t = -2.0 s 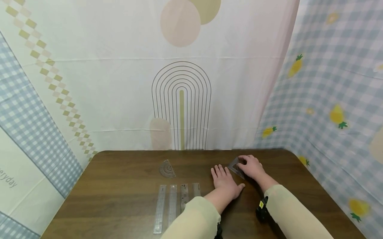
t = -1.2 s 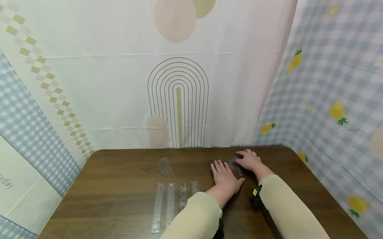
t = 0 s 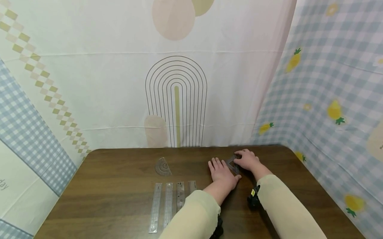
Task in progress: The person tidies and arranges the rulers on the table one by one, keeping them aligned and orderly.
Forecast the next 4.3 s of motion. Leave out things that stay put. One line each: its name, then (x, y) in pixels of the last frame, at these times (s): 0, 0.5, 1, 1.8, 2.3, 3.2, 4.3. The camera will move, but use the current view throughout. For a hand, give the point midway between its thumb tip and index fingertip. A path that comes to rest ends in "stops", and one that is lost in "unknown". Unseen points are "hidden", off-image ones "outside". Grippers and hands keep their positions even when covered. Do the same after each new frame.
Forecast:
clear triangular set square: (233, 165) (233, 165) (233, 164) (233, 164) (234, 164) (229, 171) (220, 189)
right hand: (236, 156) (237, 155) (237, 154) (239, 152) (241, 153) (238, 159) (231, 179)

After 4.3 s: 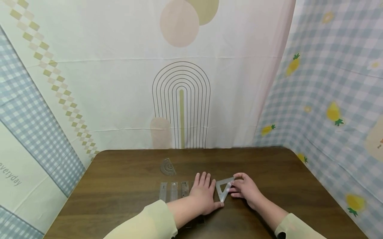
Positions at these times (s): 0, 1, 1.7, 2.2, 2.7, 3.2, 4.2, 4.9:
clear triangular set square: (223, 188) (221, 203) (221, 203) (221, 203) (221, 203) (221, 206) (222, 210) (223, 213)
right hand: (234, 178) (233, 195) (230, 194) (227, 197) (226, 198) (228, 202) (228, 210) (230, 213)

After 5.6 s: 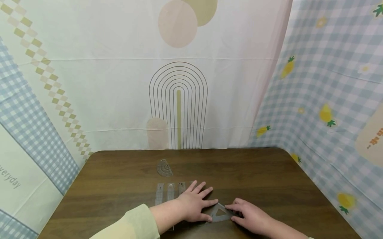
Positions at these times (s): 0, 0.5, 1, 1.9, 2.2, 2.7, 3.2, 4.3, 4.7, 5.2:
right hand: (228, 213) (228, 214) (228, 214) (228, 214) (227, 213) (225, 205) (222, 199) (208, 188) (203, 186) (197, 180)

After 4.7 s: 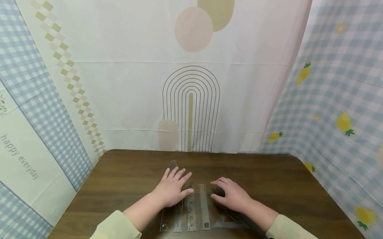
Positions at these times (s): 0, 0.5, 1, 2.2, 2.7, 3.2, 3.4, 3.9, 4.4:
left hand: (193, 181) (184, 175) (175, 171) (174, 169) unknown
right hand: (212, 189) (206, 183) (199, 179) (182, 166) (176, 163) stops

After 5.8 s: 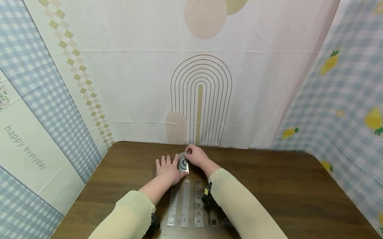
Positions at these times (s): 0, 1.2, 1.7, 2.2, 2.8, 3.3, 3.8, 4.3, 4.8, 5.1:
clear semicircular protractor: (183, 163) (184, 163) (186, 162) (192, 162) (198, 163) (206, 167) (214, 172) (223, 179) (235, 190) (242, 195)
right hand: (187, 154) (186, 152) (190, 152) (196, 153) (204, 153) (212, 157) (220, 162) (230, 169) (243, 179) (250, 184)

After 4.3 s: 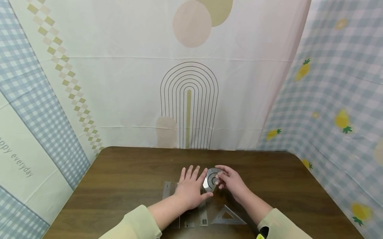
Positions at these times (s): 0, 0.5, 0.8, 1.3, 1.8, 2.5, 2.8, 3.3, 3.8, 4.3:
clear semicircular protractor: (211, 179) (222, 189) (229, 193) (242, 200) (251, 204) (255, 207) stops
right hand: (218, 170) (230, 178) (237, 183) (249, 189) (258, 195) (263, 198) (263, 199) (260, 202) (260, 204) (262, 207)

